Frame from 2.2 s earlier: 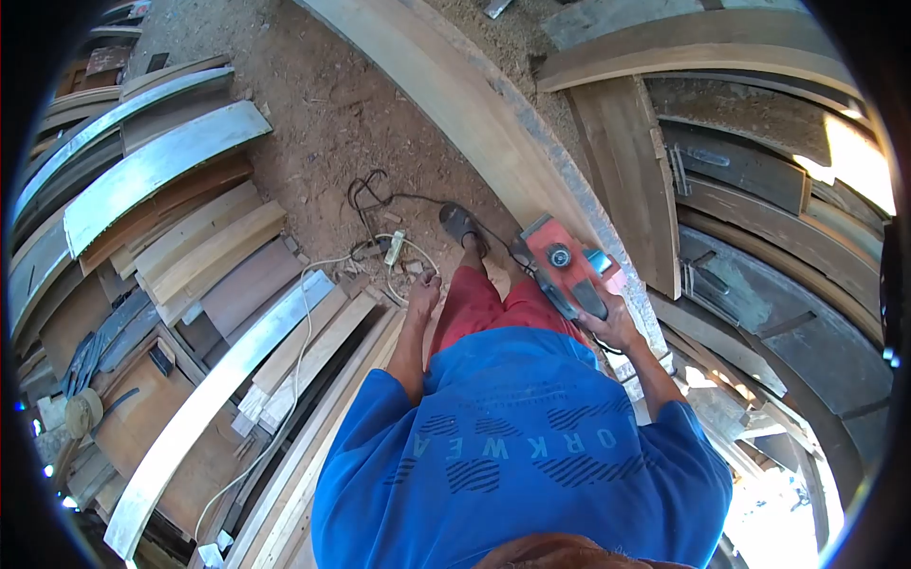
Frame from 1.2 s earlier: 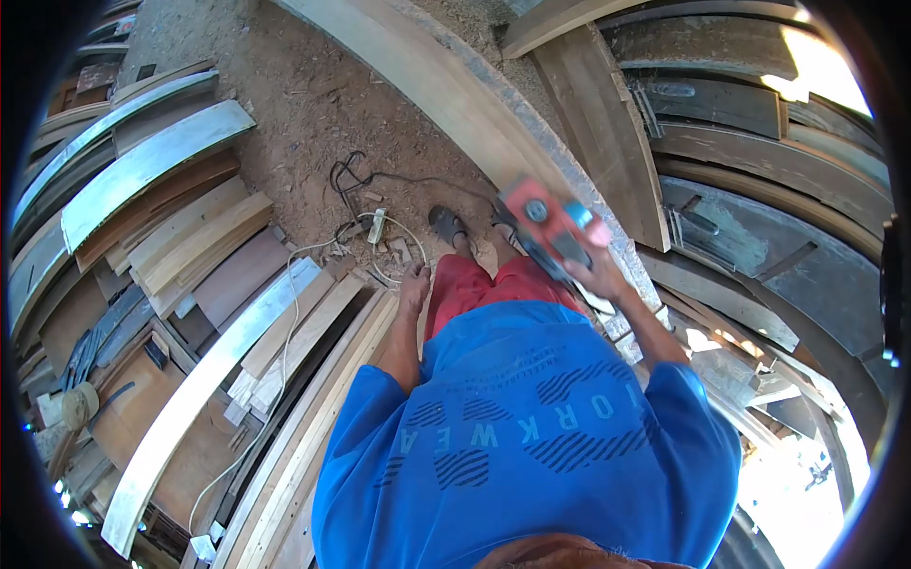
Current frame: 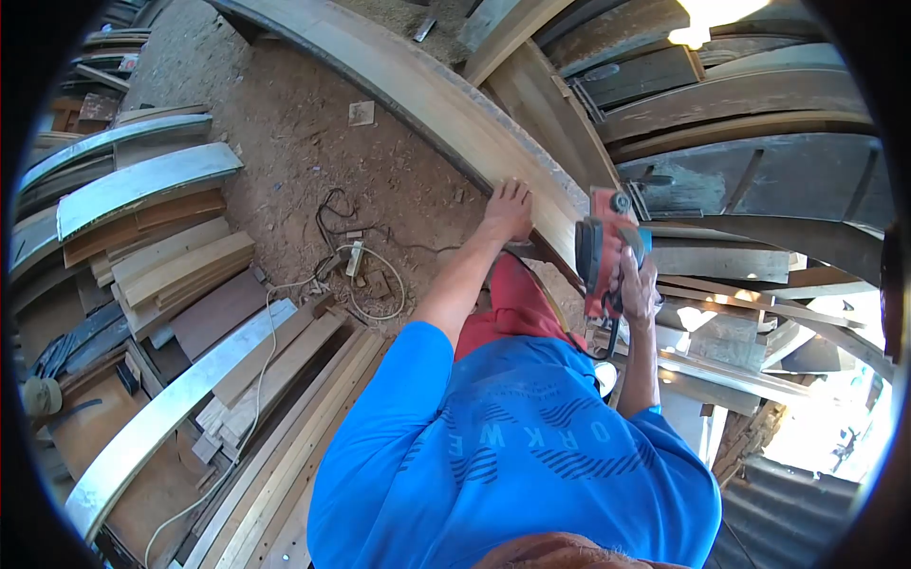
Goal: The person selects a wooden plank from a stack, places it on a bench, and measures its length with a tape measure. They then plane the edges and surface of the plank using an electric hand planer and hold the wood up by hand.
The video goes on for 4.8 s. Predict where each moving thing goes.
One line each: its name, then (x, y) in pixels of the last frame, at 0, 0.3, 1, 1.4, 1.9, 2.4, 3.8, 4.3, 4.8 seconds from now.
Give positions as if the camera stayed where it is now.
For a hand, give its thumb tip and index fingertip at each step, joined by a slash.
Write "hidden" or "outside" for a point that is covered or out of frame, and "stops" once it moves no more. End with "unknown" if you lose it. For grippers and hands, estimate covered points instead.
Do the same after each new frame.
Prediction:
red and teal electric hand planer: (609, 252) (612, 275) (579, 197) (549, 174) (475, 110) (571, 225) (651, 225) (628, 226) (608, 229)
long pale wooden plank: (406, 88) (406, 88) (406, 88) (406, 88) (406, 88) (406, 88) (415, 106) (396, 134) (391, 132)
left hand: (530, 223)/(530, 190) (519, 184)/(514, 152) (563, 315)/(562, 308) (516, 332)/(509, 327) (513, 305)/(506, 303) (523, 334)/(516, 322) (564, 242)/(530, 245) (538, 295)/(515, 300) (531, 301)/(507, 300)
right hand: (625, 250)/(620, 258) (631, 272)/(622, 284) (585, 207)/(583, 216) (557, 189)/(551, 169) (456, 103)/(467, 117) (581, 251)/(575, 223) (657, 223)/(652, 242) (628, 232)/(629, 241) (610, 239)/(613, 252)

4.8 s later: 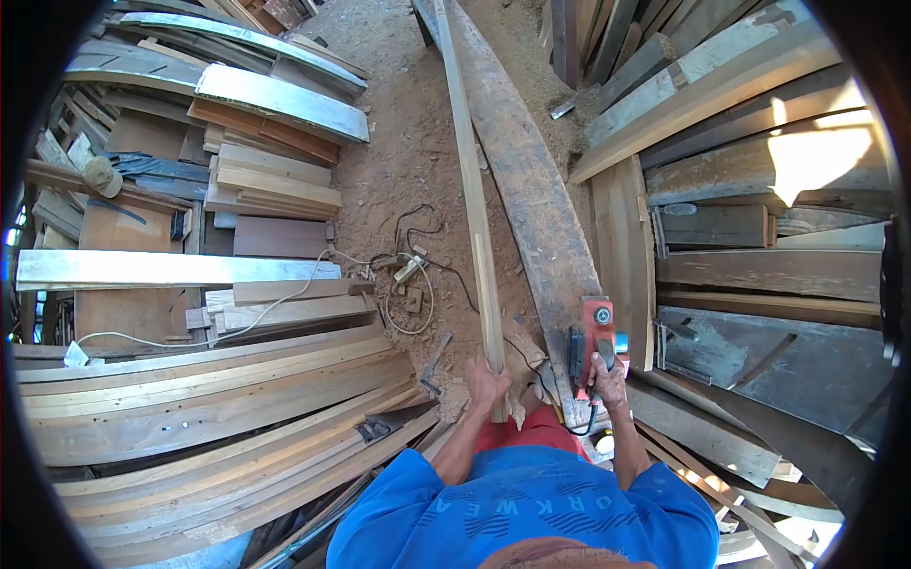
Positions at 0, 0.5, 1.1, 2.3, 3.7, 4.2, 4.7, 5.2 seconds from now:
red and teal electric hand planer: (598, 343) (596, 344) (595, 376) (595, 376) (595, 376) (595, 376) hidden hidden
long pale wooden plank: (471, 178) (458, 184) (314, 279) (264, 210) (298, 300) (238, 253) (245, 214) (247, 222)
left hand: (502, 370)/(485, 358) (516, 381)/(511, 374) (473, 441)/(501, 393) outside/(205, 549) (432, 416)/(462, 388) (237, 410)/(290, 409) (186, 408)/(217, 398) (192, 406)/(231, 395)
right hand: (596, 353)/(595, 368) (598, 355)/(614, 351) (522, 423)/(515, 389) (327, 543)/(215, 475) (501, 426)/(499, 408) outside/(248, 544) outside/(199, 536) outside/(208, 529)

